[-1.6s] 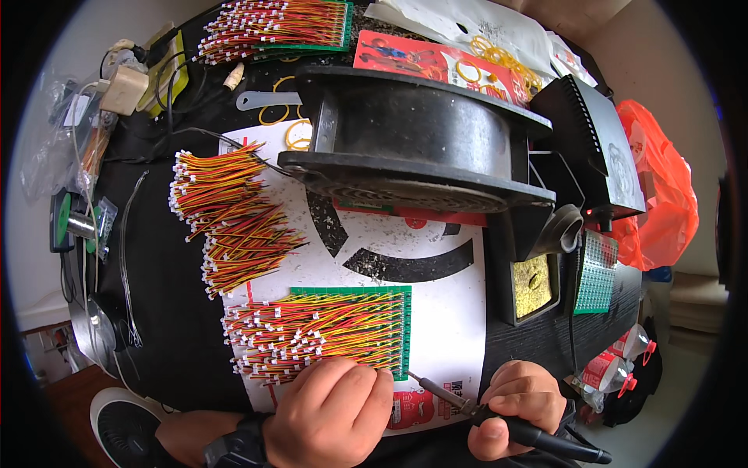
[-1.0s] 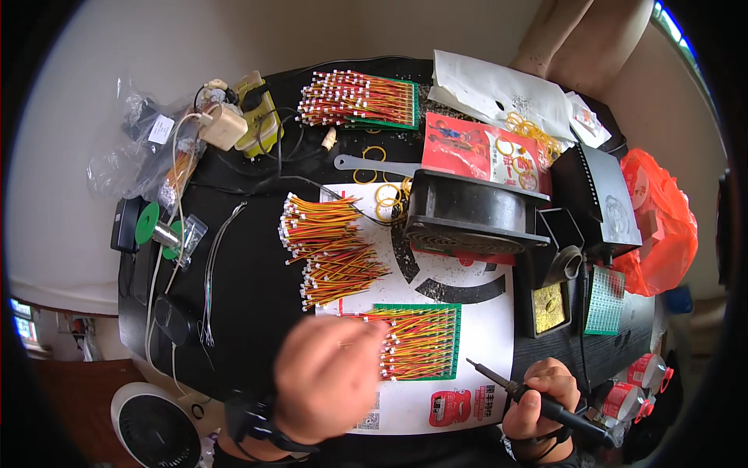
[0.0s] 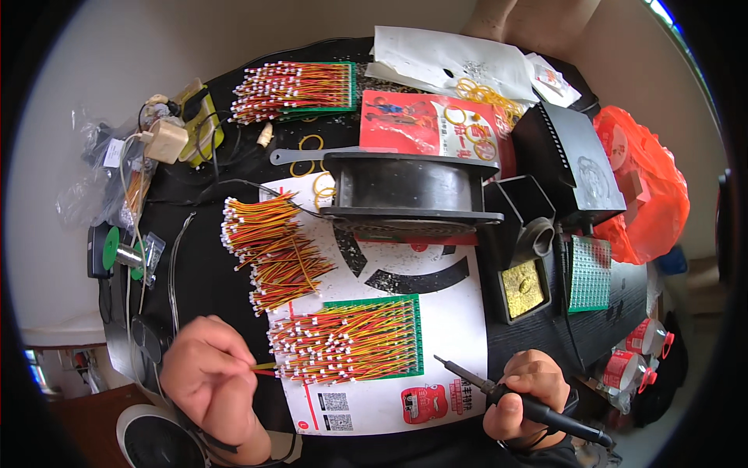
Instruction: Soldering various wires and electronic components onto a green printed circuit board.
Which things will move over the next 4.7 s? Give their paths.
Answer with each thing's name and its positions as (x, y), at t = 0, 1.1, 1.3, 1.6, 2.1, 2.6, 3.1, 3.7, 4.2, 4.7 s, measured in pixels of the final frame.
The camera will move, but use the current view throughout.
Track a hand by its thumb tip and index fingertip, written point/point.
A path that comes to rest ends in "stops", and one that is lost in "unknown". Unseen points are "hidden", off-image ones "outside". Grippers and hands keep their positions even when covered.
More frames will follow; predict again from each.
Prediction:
black soldering iron: (519, 402) (509, 410) (510, 410) (506, 411) (503, 410) (498, 411) (498, 412) (501, 407) (499, 407) hidden
red and yellow wire lead: (264, 369) (366, 394) (376, 413) hidden hidden hidden hidden hidden hidden hidden
left hand: (252, 369)/(245, 367) (389, 396)/(383, 385) (384, 400)/(386, 393) (388, 394)/(407, 387) (394, 385)/(407, 375) stops
right hand: (491, 396)/(510, 379) (476, 406)/(499, 388) (486, 405)/(505, 389) (476, 407)/(498, 389) (470, 405)/(492, 389) (462, 404)/(486, 389) (461, 406)/(484, 391) (473, 405)/(492, 388) (471, 402)/(489, 387) unknown

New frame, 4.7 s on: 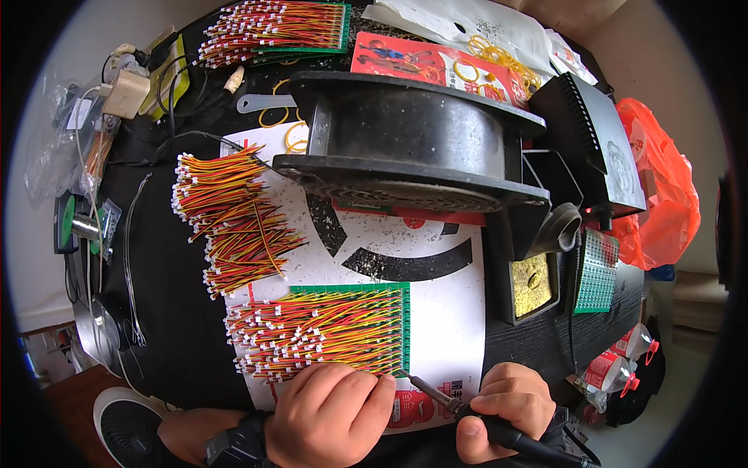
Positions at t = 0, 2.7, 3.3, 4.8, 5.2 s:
black soldering iron: hidden (492, 429) (495, 431) (523, 411) (514, 421)

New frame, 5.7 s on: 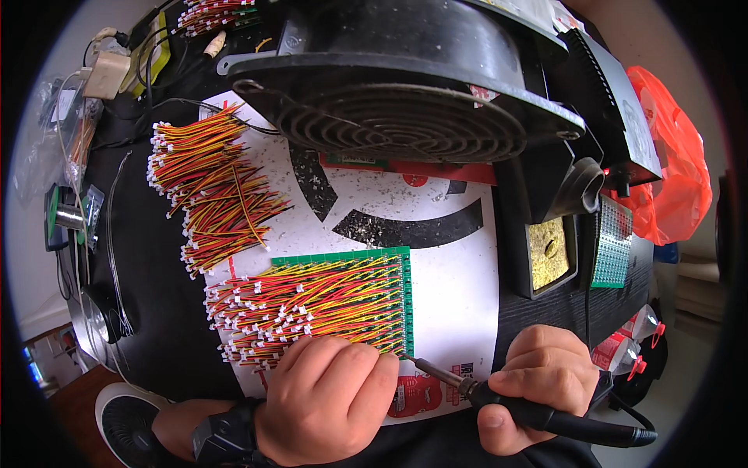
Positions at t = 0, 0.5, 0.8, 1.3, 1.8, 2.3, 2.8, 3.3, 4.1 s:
black soldering iron: (529, 413) (527, 417) (537, 409) (570, 392) (576, 390) (578, 397) (574, 389) (576, 388) (520, 330)
green circuit board with red and yellow wires: (326, 308) (326, 308) (326, 308) (326, 308) (326, 308) (342, 338) (340, 340) (340, 345) (365, 366)
left hand: (378, 374)/(386, 360) (379, 377)/(390, 359) (379, 377)/(392, 360) (360, 372)/(384, 359) (344, 371)/(359, 348) (372, 389)/(365, 344) (354, 391)/(354, 319) (349, 388)/(355, 319) (372, 381)/(390, 358)
right hand: (468, 410)/(500, 379) (464, 414)/(499, 383) (483, 421)/(517, 382) (559, 418)/(577, 370) (531, 390)/(573, 357) (530, 400)/(572, 362) (530, 390)/(572, 354) (529, 389)/(579, 354) (431, 370)/(488, 379)

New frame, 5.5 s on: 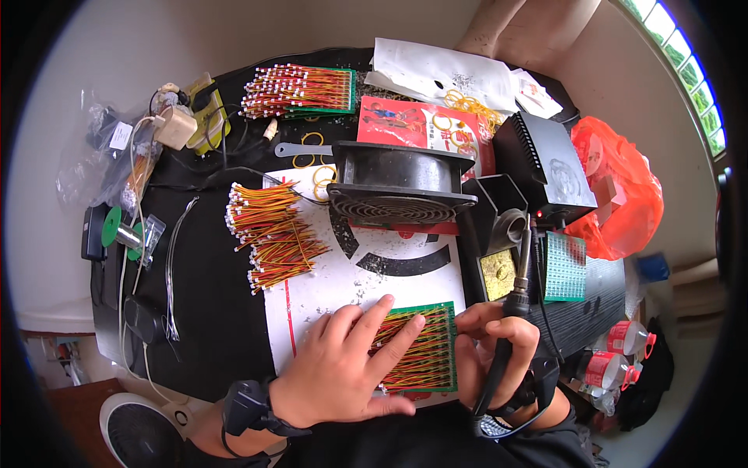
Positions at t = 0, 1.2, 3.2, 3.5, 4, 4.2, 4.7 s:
black soldering iron: (513, 318) (544, 328) (579, 283) (575, 352) (588, 314) (559, 345) (449, 336)
green circuit board with red and yellow wires: (397, 349) (229, 90) (302, 90) stops
bare green circuit board: (565, 267) (565, 267) (565, 264) (548, 318) (480, 269) (457, 304) (403, 326)
left hand: (413, 388)/(419, 322) (233, 173)/(210, 34) (293, 429)/(295, 435) (292, 422)/(294, 427) (292, 429)/(293, 435) (292, 422)/(293, 428) (285, 424)/(287, 428)
right hand: (460, 340)/(488, 322) (481, 348)/(523, 334) (540, 282)/(590, 260) (511, 341)/(585, 322) (451, 351)/(555, 297) (426, 377)/(530, 342) (379, 356)/(430, 325)

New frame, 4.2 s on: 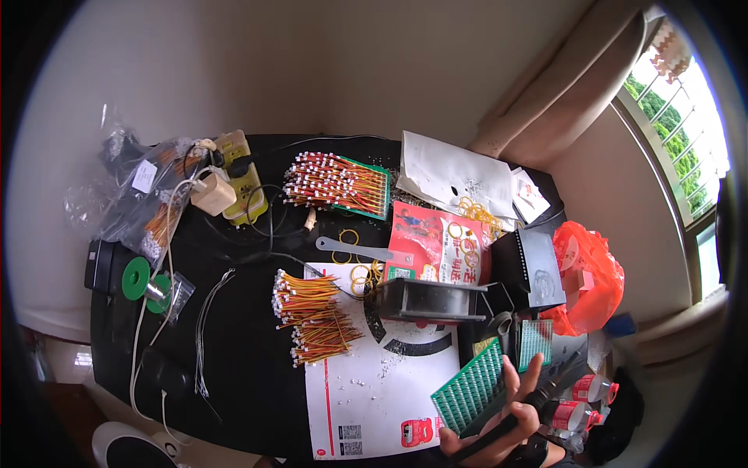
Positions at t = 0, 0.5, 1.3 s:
black soldering iron: (528, 406) (447, 399) (493, 405)
bare green circuit board: (471, 388) (418, 395) (405, 397)
left hand: (275, 462)/(276, 467) (268, 463)/(269, 467) outside/(186, 454)
right hand: (442, 429)/(511, 405) (390, 413)/(437, 393) (426, 436)/(475, 413)

